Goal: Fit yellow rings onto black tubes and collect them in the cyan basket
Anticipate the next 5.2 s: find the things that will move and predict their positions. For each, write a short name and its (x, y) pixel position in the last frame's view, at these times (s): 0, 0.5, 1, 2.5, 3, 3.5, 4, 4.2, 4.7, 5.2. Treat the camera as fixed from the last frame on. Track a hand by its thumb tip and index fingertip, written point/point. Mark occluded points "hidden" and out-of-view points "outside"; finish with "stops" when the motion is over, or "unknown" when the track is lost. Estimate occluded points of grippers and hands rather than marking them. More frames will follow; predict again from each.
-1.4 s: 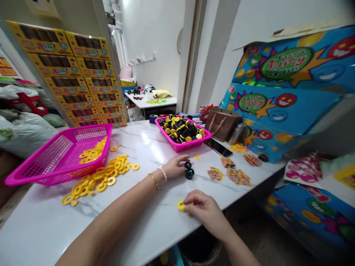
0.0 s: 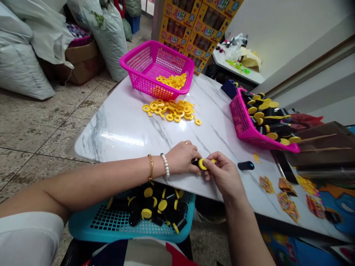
black tube: (196, 162) (198, 164) (196, 162) (172, 200) hidden hidden hidden hidden hidden hidden
black tube: (246, 166) (246, 166) (246, 166) (246, 166) (249, 165) (189, 153) (189, 153) (189, 153) (189, 157) (187, 159)
yellow ring with tab: (203, 164) (203, 164) (203, 163) (167, 212) hidden hidden hidden hidden hidden hidden
yellow ring with tab: hidden hidden hidden hidden hidden (184, 134) (190, 184) (194, 178) (200, 163) (193, 160)
left hand: (202, 174)/(198, 165) (209, 164)/(200, 166) (206, 174)/(202, 163) (178, 130)/(176, 123) (183, 132)/(183, 125) (184, 140)/(192, 124) (190, 181)/(189, 170) (199, 189)/(191, 178) (191, 163)/(192, 156) (191, 165)/(189, 161)
right hand: (203, 160)/(207, 162) (204, 159)/(205, 160) (207, 161)/(209, 164) (171, 210)/(175, 200) (247, 167)/(252, 161) (194, 160)/(200, 147) (197, 187)/(195, 173) (203, 182)/(196, 171) (204, 157)/(198, 153) (195, 152)/(192, 154)

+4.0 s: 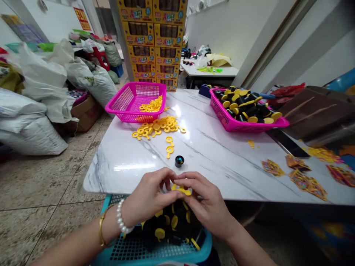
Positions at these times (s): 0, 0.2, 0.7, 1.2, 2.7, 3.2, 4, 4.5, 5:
cyan plastic basket: (154, 233) (154, 233) (154, 233) (154, 233) (154, 233) (146, 240) outside hidden hidden
black tube: (179, 161) (179, 161) (181, 165) (180, 168) (182, 171) hidden hidden hidden hidden
yellow ring with tab: (179, 189) (183, 183) (187, 167) (182, 166) (182, 168) hidden hidden hidden hidden
left hand: (179, 187)/(175, 176) (188, 191)/(179, 184) (183, 170)/(183, 164) (184, 172)/(182, 169) (177, 169)/(176, 164) (108, 240)/(110, 227) outside outside (185, 148)/(185, 149)
right hand: (185, 190)/(179, 178) (189, 184)/(185, 176) (188, 161)/(185, 159) (181, 159)/(182, 161) (179, 167)/(177, 163) (172, 256)/(173, 222) outside unknown

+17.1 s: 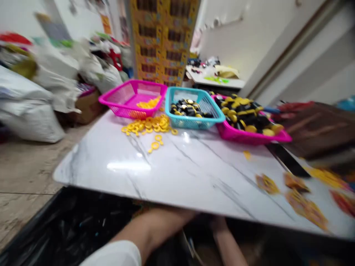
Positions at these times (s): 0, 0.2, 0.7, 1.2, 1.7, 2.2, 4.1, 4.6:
bunch of black tubes: hidden (220, 230) (206, 240) (217, 252) (141, 255) (70, 240) hidden hidden

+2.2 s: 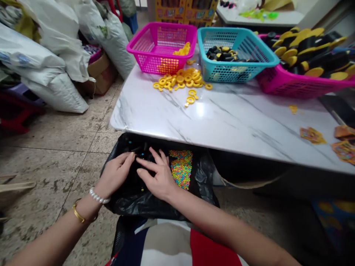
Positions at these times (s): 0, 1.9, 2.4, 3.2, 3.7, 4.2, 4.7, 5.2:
black bag-lined tray of colorful candies: (161, 177) (161, 177) (161, 177) (161, 177) (161, 177) (164, 183) (168, 191) (168, 189)
bunch of black tubes: hidden hidden (243, 175) (175, 178) (132, 173) (146, 180) hidden hidden
black tube with blue dot: hidden hidden hidden hidden hidden hidden (183, 165) (194, 162)

